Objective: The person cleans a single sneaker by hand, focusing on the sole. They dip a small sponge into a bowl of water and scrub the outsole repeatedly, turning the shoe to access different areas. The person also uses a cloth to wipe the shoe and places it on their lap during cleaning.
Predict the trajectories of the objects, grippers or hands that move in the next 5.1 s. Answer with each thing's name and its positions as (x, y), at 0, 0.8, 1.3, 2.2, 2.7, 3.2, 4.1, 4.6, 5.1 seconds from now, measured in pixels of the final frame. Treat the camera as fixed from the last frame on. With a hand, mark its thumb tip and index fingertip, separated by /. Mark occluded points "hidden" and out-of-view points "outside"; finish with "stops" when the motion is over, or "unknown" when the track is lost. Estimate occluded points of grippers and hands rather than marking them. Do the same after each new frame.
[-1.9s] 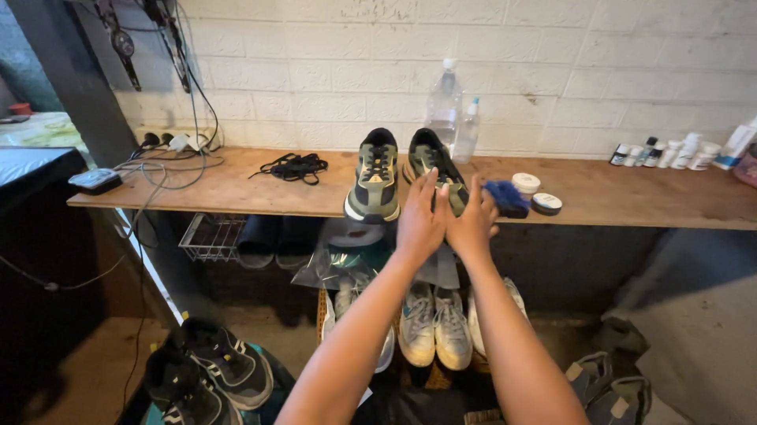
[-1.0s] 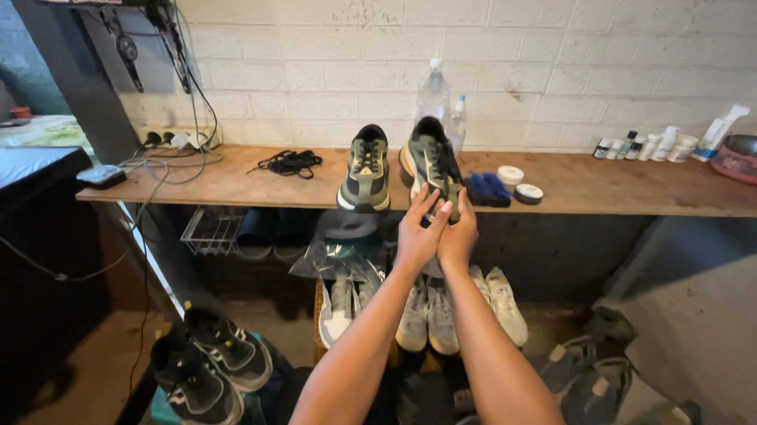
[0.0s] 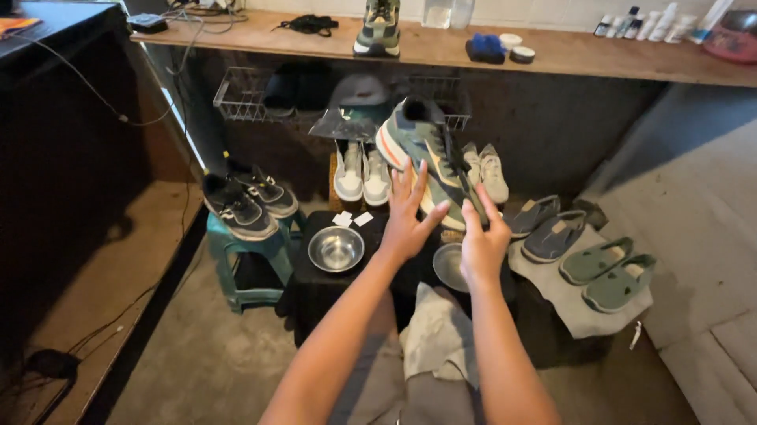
olive green sneaker with cream sole: (431, 162) (441, 296) (437, 293) (430, 301) (433, 300) (430, 298) (436, 292) (427, 297) (429, 297)
left hand: (448, 208)/(426, 163) (405, 302)/(378, 260) (411, 302)/(380, 264) (405, 307)/(384, 276) (403, 298)/(387, 273) (398, 291)/(387, 268) (416, 292)/(397, 262) (396, 289)/(386, 265) (396, 285)/(391, 263)
right hand: (463, 202)/(479, 185) (512, 318)/(502, 303) (479, 302)/(487, 296) (429, 308)/(464, 293) (415, 300)/(453, 278) (468, 318)/(471, 293) (428, 305)/(473, 289) (472, 317)/(464, 294) (483, 318)/(472, 303)

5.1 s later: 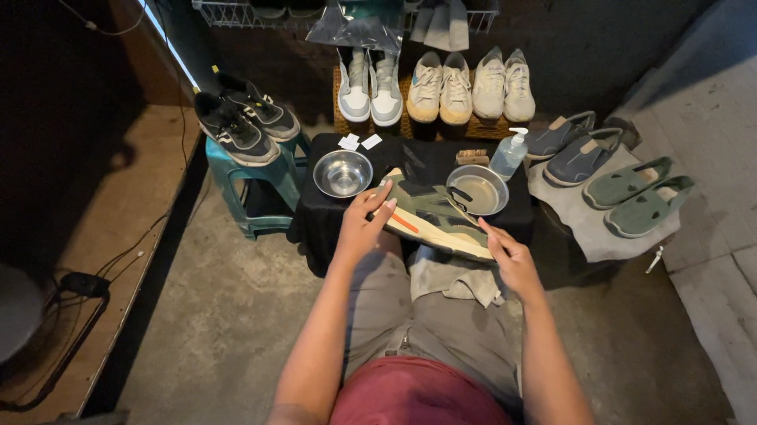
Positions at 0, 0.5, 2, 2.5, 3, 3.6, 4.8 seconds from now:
olive green sneaker with cream sole: (432, 216) (436, 216) (449, 218) (460, 230) (472, 222) (471, 218) (476, 211)
left hand: (396, 206)/(390, 183) (424, 219)/(415, 186) (476, 269)/(477, 218) (457, 256)/(462, 202) (446, 207)/(469, 192) (434, 182)/(473, 195) (506, 215)/(479, 162)
right hand: (488, 238)/(478, 222) (490, 238)/(481, 223) (497, 229)/(464, 212) (507, 254)/(467, 223) (518, 206)/(472, 203) (509, 200)/(468, 193) (514, 237)/(488, 181)

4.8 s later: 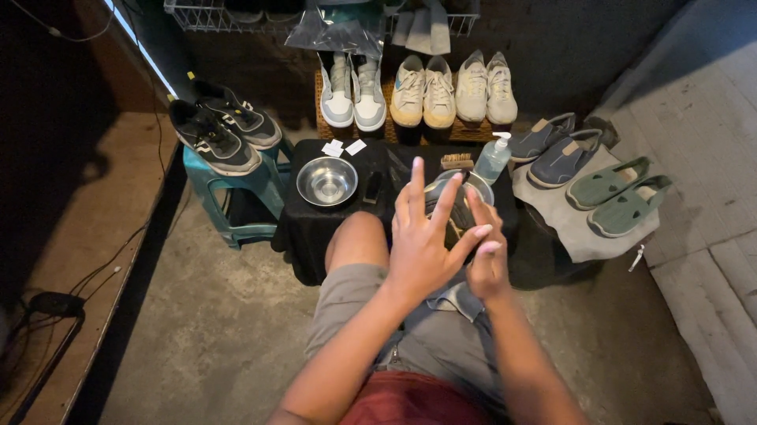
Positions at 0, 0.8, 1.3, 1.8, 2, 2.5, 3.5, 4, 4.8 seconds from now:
olive green sneaker with cream sole: (459, 224) (450, 252) (438, 249) (438, 250) (433, 252) (433, 253) (425, 259) (426, 261) (468, 268)
left hand: (489, 228)/(460, 175) (404, 231)/(383, 204) (400, 241)/(399, 223) (399, 244)/(403, 232) (406, 252)/(415, 242) (396, 245)/(402, 239) (439, 286)/(446, 248) (500, 303)/(512, 266) (475, 266)/(481, 233)
right hand: (497, 249)/(471, 192) (404, 244)/(391, 230) (435, 273)/(414, 247) (476, 280)/(451, 259) (476, 276)/(457, 254) (485, 258)/(488, 232) (482, 281)/(486, 239) (494, 280)/(498, 246) (497, 281)/(490, 243)

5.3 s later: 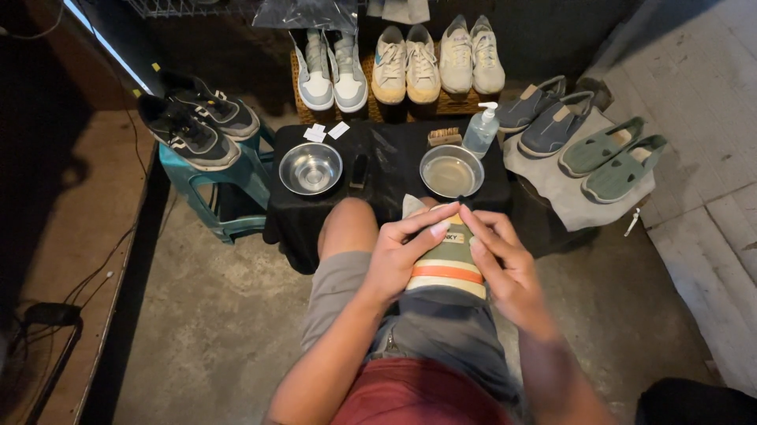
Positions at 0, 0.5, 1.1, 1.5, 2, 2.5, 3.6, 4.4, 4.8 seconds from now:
olive green sneaker with cream sole: (447, 251) (431, 249) (399, 238) (397, 239) (390, 231) (391, 233) (396, 233) (392, 241) (381, 204)
left hand: (448, 231)/(457, 204) (446, 239)/(445, 211) (390, 220)/(396, 200) (386, 240)/(398, 211) (360, 246)/(370, 204) (363, 246)/(370, 203) (367, 247)/(368, 193) (362, 246)/(356, 211) (356, 223)/(335, 196)
right hand: (474, 244)/(464, 209) (458, 256)/(442, 207) (395, 239)/(402, 207) (405, 257)/(403, 205) (418, 245)/(409, 211) (434, 261)/(427, 223) (456, 248)/(441, 230) (449, 255)/(439, 233) (432, 209)/(442, 170)

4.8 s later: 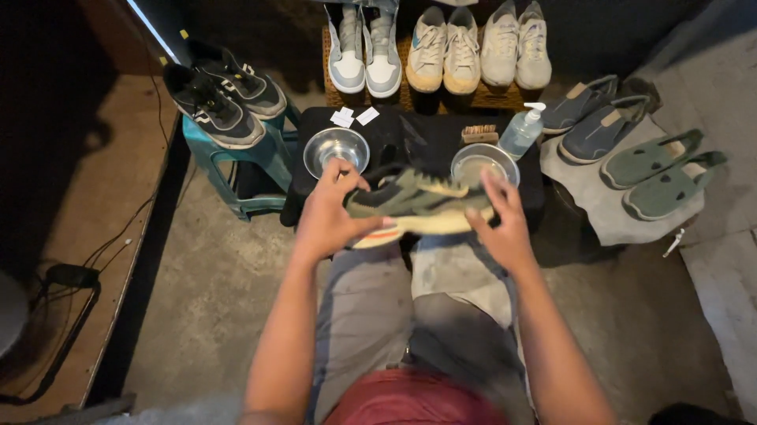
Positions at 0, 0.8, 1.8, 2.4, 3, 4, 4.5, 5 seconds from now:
olive green sneaker with cream sole: (414, 205) (426, 115) (426, 118) (424, 116) (423, 116) (418, 128) stops
stained light grey cloth: (461, 272) (461, 272) (461, 272) (461, 272) (461, 272) (453, 251) (464, 257) (464, 267)
left hand: (387, 225)/(366, 194) (417, 149)/(409, 133) (406, 157)/(408, 113) (404, 154)/(404, 113) (408, 148)/(396, 101) (453, 262)/(459, 215) (446, 286)/(458, 267) (449, 234)/(449, 222)
right hand: (466, 214)/(482, 173) (425, 132)/(430, 105) (405, 143)/(436, 107) (400, 139)/(438, 106) (400, 148)/(432, 109) (463, 235)/(475, 198) (467, 312)/(467, 264) (471, 252)/(470, 248)

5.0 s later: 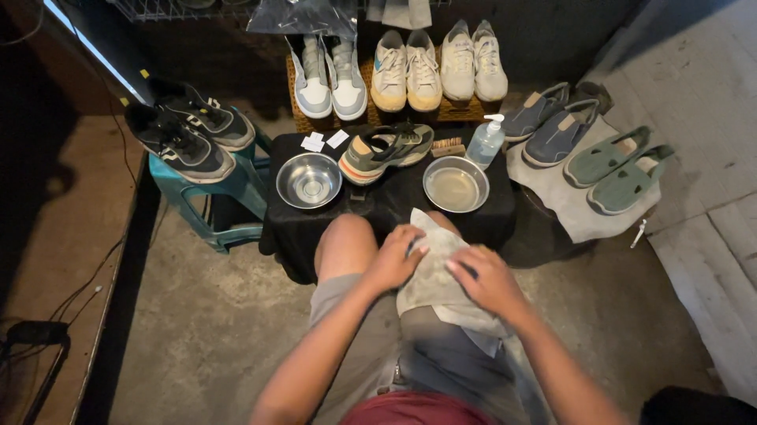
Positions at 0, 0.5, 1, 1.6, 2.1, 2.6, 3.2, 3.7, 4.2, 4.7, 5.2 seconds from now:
stained light grey cloth: (447, 279) (445, 281) (445, 261) (447, 234) (427, 218) (406, 175) (388, 240) (388, 275) (392, 279) (395, 288) (399, 286)
left hand: (427, 250)/(425, 238) (422, 236)/(419, 236) (425, 193)/(418, 195) (378, 186)/(387, 168) (351, 177)/(353, 131) (319, 125)/(334, 97) (334, 302)/(350, 257) (340, 365)/(354, 314) (345, 387)/(363, 333) (353, 266)/(348, 254) (367, 254)/(349, 232)
right hand: (449, 266)/(448, 262) (434, 241)/(438, 234) (438, 199)/(453, 201) (456, 209)/(474, 195) (454, 154)/(443, 107) (455, 122)/(465, 50) (463, 303)/(460, 223) (460, 344)/(458, 279) (457, 352)/(455, 289) (462, 222)/(479, 205) (464, 205)/(468, 206)

